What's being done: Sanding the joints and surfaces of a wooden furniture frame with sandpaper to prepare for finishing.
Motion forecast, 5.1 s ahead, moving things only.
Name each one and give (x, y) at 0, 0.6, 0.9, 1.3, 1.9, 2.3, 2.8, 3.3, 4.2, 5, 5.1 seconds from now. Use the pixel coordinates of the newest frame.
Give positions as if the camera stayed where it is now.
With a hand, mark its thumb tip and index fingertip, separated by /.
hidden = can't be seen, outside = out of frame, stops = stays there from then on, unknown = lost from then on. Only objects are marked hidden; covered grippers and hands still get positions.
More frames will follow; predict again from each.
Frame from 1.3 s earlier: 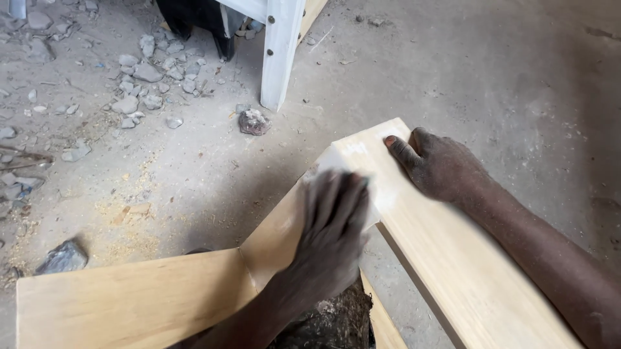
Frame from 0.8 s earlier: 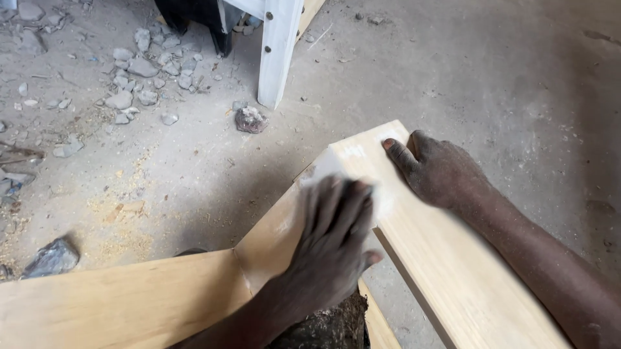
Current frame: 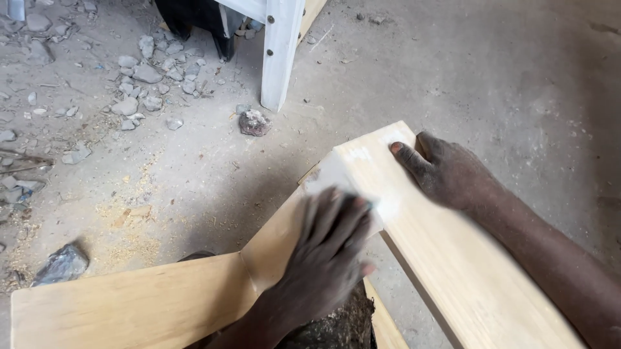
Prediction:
folded blue-green sandpaper: (353, 209) (318, 210) (383, 160) (342, 186) (350, 184) (359, 178) (346, 199) (335, 212) (336, 165) (352, 153) (347, 160)
left hand: (365, 265)/(364, 218) (344, 269)/(334, 207) (391, 243)/(382, 167) (368, 245)/(352, 188) (362, 243)/(345, 185) (374, 242)/(359, 182) (357, 271)/(339, 211) (358, 275)/(342, 216) (342, 225)/(333, 171) (361, 212)/(346, 155) (352, 220)/(342, 165)

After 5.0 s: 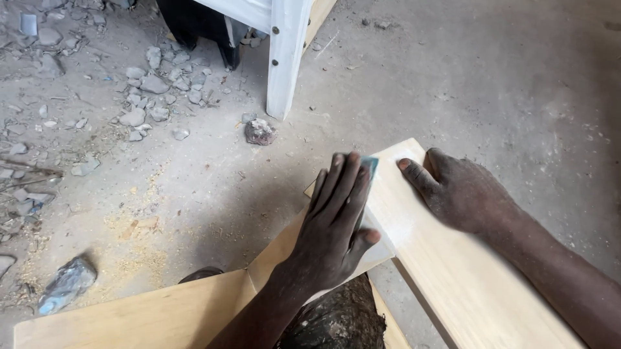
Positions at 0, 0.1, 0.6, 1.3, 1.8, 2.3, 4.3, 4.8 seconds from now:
folded blue-green sandpaper: (360, 173) (355, 180) (352, 176) (322, 227) (321, 232) (316, 247) (303, 230) (306, 224)
left hand: (370, 234)/(354, 175) (362, 242)/(349, 185) (370, 244)/(349, 182) (349, 277)/(332, 217) (351, 285)/(329, 226) (348, 297)/(327, 237) (331, 272)/(309, 232) (332, 272)/(308, 227)

